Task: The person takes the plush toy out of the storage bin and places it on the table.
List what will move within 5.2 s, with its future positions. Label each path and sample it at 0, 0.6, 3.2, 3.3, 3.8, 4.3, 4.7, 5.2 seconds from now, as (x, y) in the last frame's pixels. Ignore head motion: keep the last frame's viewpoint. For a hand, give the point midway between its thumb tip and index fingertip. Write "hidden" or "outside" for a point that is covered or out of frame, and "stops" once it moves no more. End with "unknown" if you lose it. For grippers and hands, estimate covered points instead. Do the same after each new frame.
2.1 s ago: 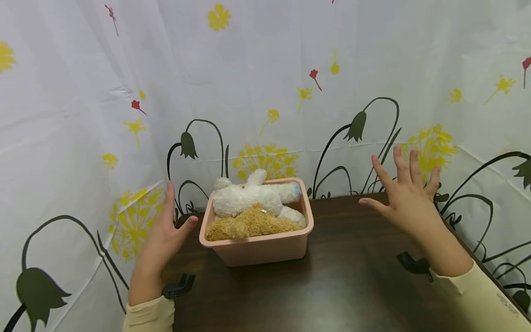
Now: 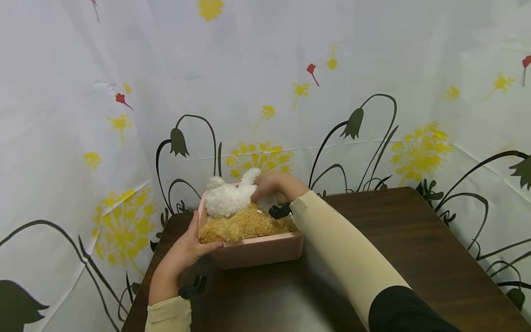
white teddy bear: (241, 196) (248, 189) hidden (435, 175) (400, 193) stops

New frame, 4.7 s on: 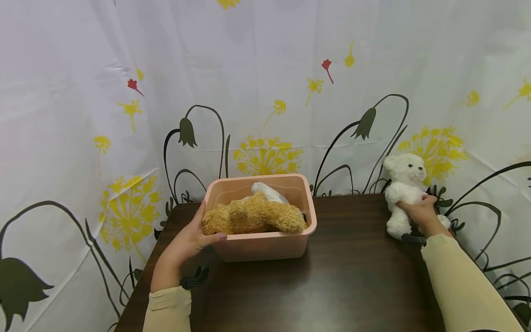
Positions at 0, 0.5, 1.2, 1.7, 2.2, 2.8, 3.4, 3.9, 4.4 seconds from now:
golden brown teddy bear: (253, 216) (253, 216) (253, 216) (253, 216) (253, 216) (243, 218) (245, 215) (248, 213) (266, 166)
right hand: (398, 198) (397, 200) (404, 195) (391, 155) (316, 129) (216, 209) (236, 216) (241, 206) (261, 166)

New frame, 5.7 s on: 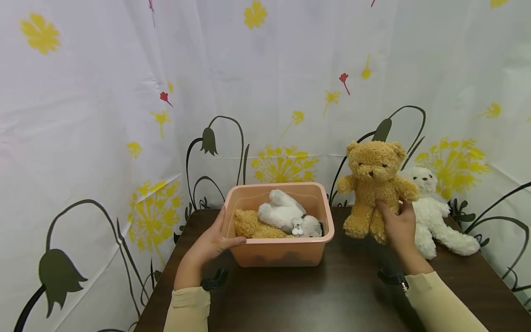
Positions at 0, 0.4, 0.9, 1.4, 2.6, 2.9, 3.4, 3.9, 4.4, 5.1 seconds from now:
golden brown teddy bear: (374, 192) (369, 205) (367, 211) (369, 212) (357, 204) stops
right hand: (375, 195) (370, 209) (367, 218) (365, 222) (366, 222) (371, 224) (394, 211) (359, 163) (304, 156) (274, 213)

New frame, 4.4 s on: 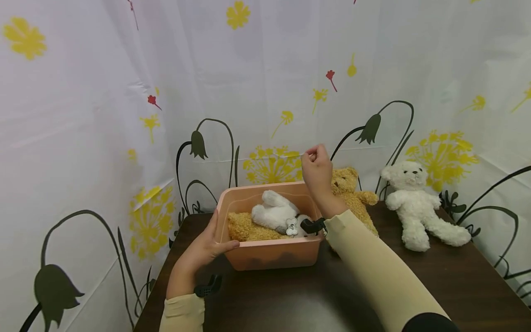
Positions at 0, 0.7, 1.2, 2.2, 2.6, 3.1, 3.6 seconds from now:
gray and white plush dog: (280, 216) (275, 213) (278, 214) (275, 213) (278, 213) (275, 210) (276, 179)
right hand: (296, 156) (268, 214) (285, 229) (281, 216) (285, 220) (276, 205) (283, 169)

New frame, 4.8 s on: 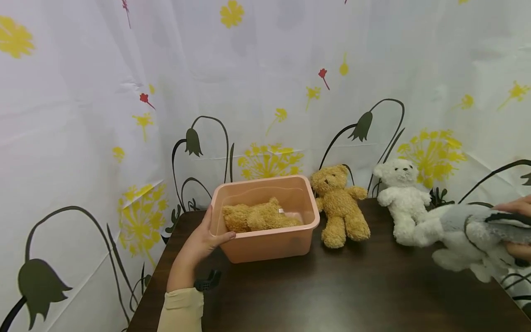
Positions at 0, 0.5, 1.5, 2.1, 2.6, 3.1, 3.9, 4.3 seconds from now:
gray and white plush dog: (469, 238) (477, 258) (474, 263) (466, 267) (464, 260) (449, 252) stops
right hand: (473, 223) (472, 250) (473, 239) (465, 245) (463, 242) (461, 230) (354, 136) (277, 130)

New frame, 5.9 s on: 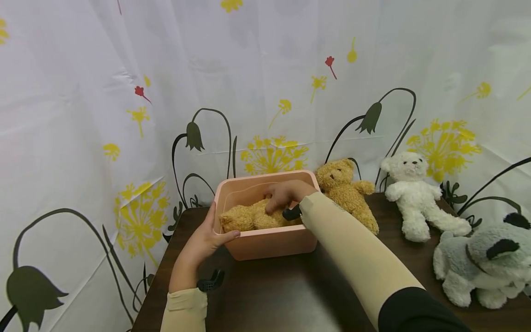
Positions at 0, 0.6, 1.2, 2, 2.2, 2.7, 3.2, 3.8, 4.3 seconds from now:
golden brown teddy bear: (260, 217) (257, 220) (259, 214) (318, 157) (349, 172) (378, 229) (380, 261) (374, 275) (378, 274)
right hand: (253, 206) (257, 212) (255, 202) (310, 151) (344, 172) (375, 234) (380, 264) (384, 278) (386, 276)

